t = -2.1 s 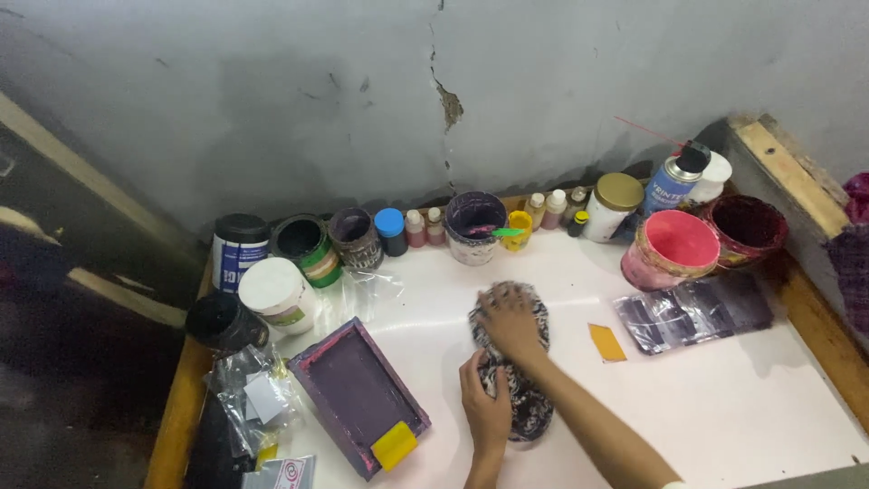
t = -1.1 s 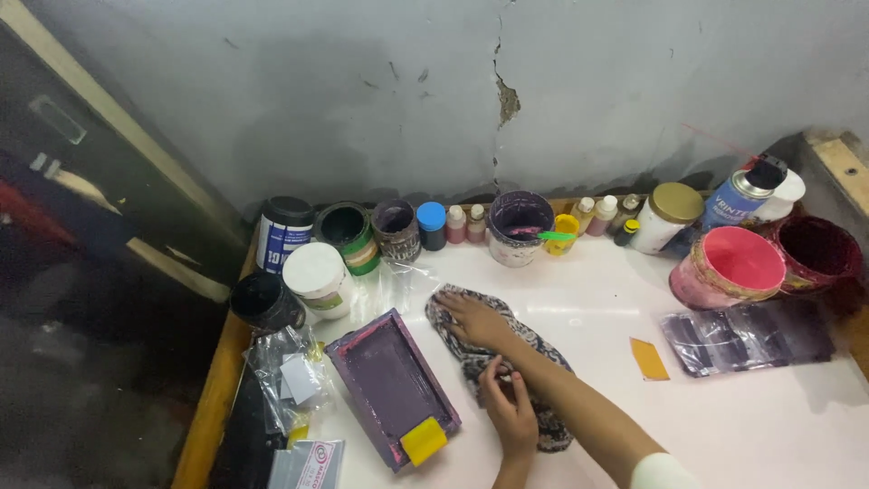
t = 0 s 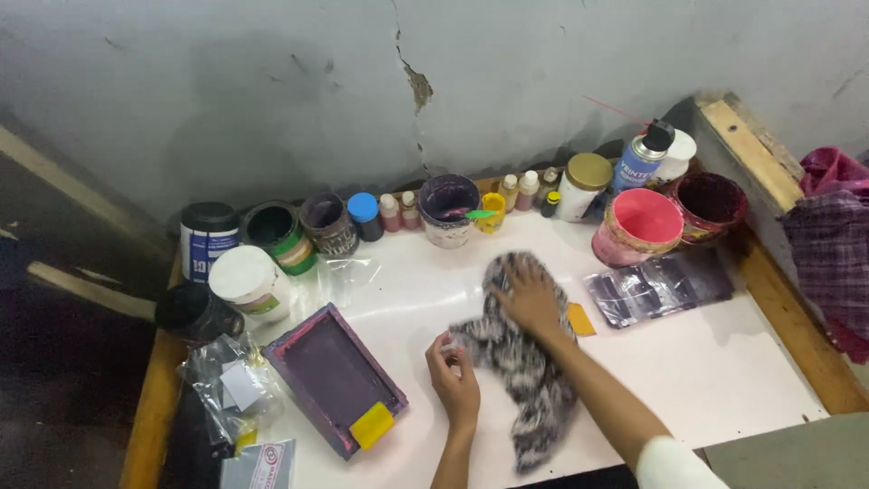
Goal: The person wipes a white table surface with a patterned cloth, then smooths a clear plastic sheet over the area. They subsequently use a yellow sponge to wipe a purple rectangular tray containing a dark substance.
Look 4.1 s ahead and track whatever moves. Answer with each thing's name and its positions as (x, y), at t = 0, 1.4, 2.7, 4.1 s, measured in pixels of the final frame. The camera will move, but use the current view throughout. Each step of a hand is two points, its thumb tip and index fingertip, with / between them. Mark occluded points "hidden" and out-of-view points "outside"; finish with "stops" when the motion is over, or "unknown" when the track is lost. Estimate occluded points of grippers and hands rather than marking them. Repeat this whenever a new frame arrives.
black and white patterned cloth: (527, 356) (642, 412) (541, 436) (540, 446)
left hand: (459, 349)/(449, 336) (452, 355)/(445, 344) (497, 361)/(493, 352) (482, 373)/(479, 352)
right hand: (488, 285)/(503, 255) (623, 349)/(668, 342) (504, 379)/(500, 350) (502, 381)/(501, 362)

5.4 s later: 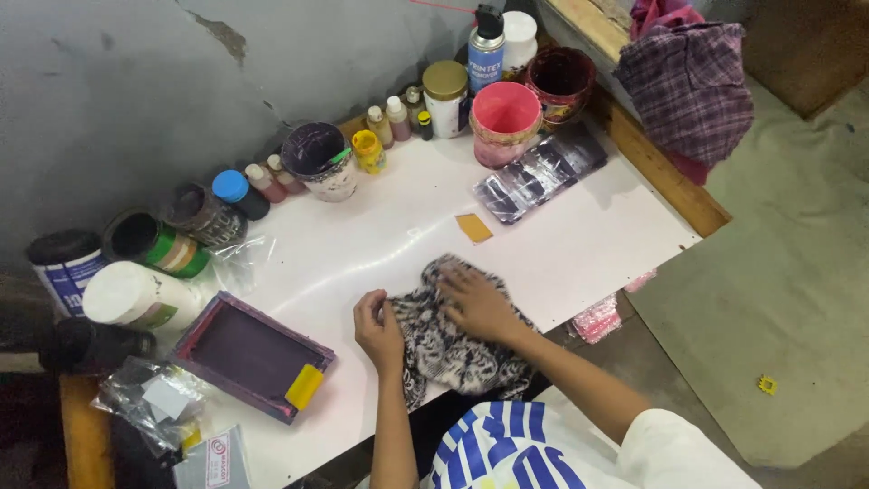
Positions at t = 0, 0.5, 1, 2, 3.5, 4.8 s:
black and white patterned cloth: (455, 337) (449, 346) (550, 293) (590, 244) stops
clear plastic sheet: (244, 265) (244, 265) (244, 265) (244, 265) (312, 255) (326, 270)
left hand: (383, 304)/(383, 293) (374, 298)/(374, 289) (377, 301)/(378, 291) (357, 303)/(352, 297) (356, 296)/(350, 289) (369, 296)/(371, 297)
right hand: (437, 310)/(432, 286) (415, 327)/(419, 297) (548, 240)/(571, 216) (360, 321)/(347, 290) (390, 279)/(381, 271) (414, 310)/(398, 309)

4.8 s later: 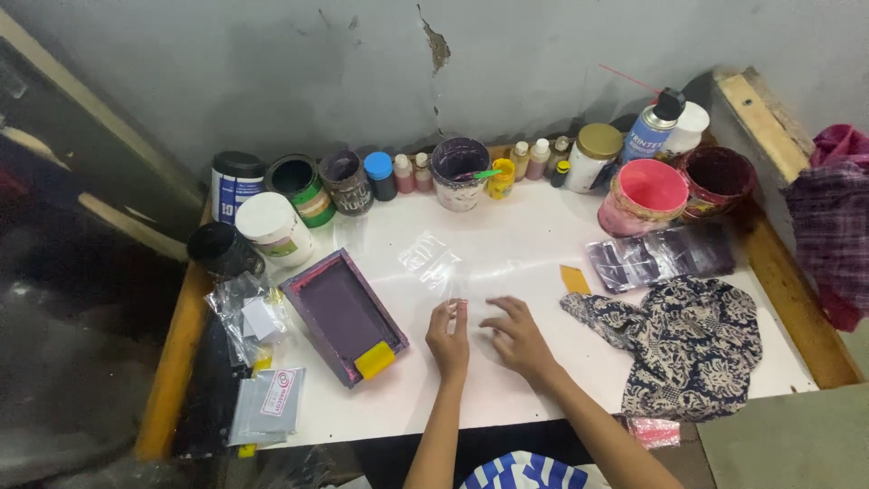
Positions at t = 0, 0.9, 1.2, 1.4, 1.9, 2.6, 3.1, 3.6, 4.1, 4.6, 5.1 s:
clear plastic sheet: (437, 265) (501, 278) (487, 262) (495, 266) (492, 260) (494, 257) (493, 256) stops
left hand: (463, 303)/(463, 305) (451, 290)/(444, 282) (430, 279)/(403, 259) (439, 284)/(430, 269) (465, 285)/(441, 271) (457, 279)/(436, 262) (458, 286)/(448, 270) (457, 285)/(444, 272) (458, 284)/(443, 270) (457, 283)/(440, 270) (455, 283)/(433, 272)
right hand: (497, 333)/(481, 326) (530, 280)/(553, 252) (530, 277)/(547, 261) (552, 290)/(560, 270) (526, 278)/(547, 264) (527, 278)/(543, 262) (518, 279)/(536, 262) (515, 256)/(543, 247) (520, 257)/(546, 246) stops

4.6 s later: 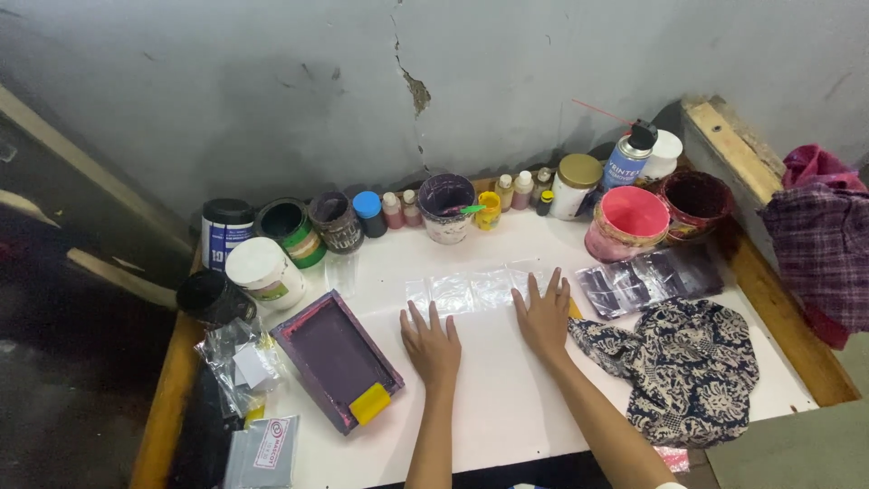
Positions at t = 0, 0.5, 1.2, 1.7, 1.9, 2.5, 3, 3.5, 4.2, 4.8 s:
purple rectangular tray frame: (337, 361) (337, 361) (337, 361) (337, 361) (337, 361) (337, 361) (337, 361) (339, 356) (408, 321) (530, 277)
yellow sponge squeegee: (369, 403) (369, 403) (369, 403) (369, 403) (369, 403) (369, 403) (369, 403) (374, 397) (436, 369) (539, 319)
left hand: (449, 319)/(431, 305) (447, 319)/(424, 308) (453, 318)/(438, 305) (457, 317)/(440, 303) (458, 316)/(440, 299) (453, 319)/(441, 307) (458, 321)/(444, 304) (333, 411)/(306, 405) (397, 377)/(387, 365) (508, 311)/(502, 301)
right hand: (515, 290)/(531, 278) (514, 289)/(530, 278) (514, 291)/(525, 278) (512, 294)/(522, 281) (512, 292)/(522, 278) (515, 293)/(524, 281) (515, 296)/(525, 282) (433, 383)/(434, 344) (469, 367)/(464, 342) (568, 325)/(571, 308)

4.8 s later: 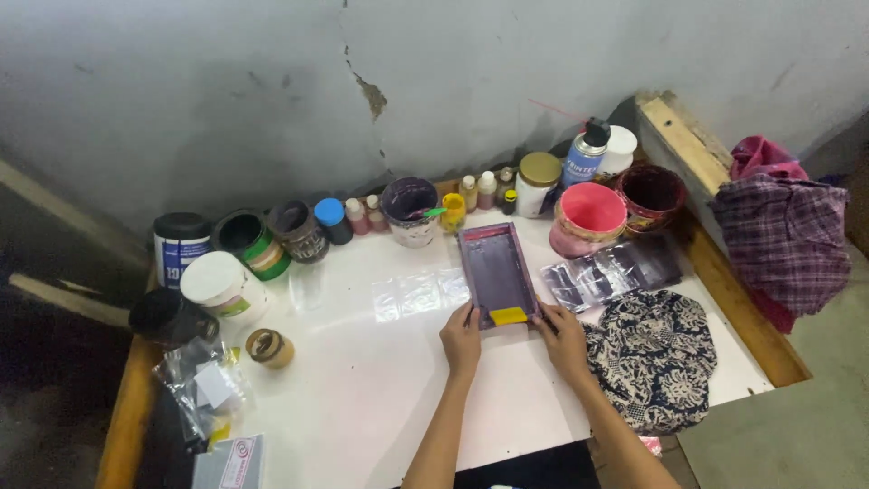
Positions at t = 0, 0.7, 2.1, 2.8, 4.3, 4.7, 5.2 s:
yellow sponge squeegee: (508, 315) (506, 316) (488, 251) (507, 314) (491, 276) (496, 291) (499, 265)
left hand: (476, 310)/(470, 300) (481, 333)/(460, 292) (513, 323)/(470, 285) stops
right hand: (534, 320)/(538, 303) (533, 319)/(543, 297) (492, 251)/(489, 251) (510, 316)/(508, 316) (495, 279)/(490, 280) (504, 296)/(496, 295) (501, 269)/(498, 266)

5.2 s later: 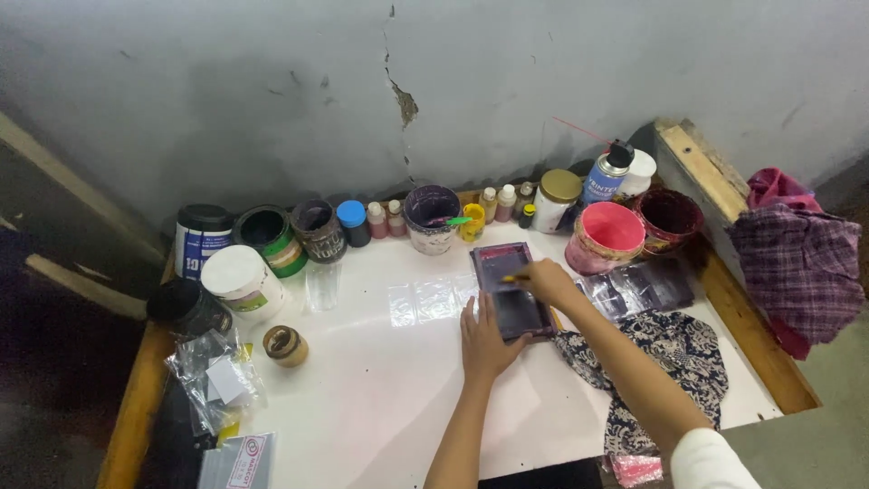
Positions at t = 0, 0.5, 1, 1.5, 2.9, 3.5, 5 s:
yellow sponge squeegee: (513, 278) (490, 259) (501, 287) (511, 324) (514, 296) (519, 320) (501, 285)
right hand: (517, 283)/(513, 279) (496, 258)/(490, 257) (507, 284)/(497, 289) (524, 337)/(509, 319) (522, 298)/(518, 299) (523, 325)/(519, 322) (510, 291)/(503, 288)

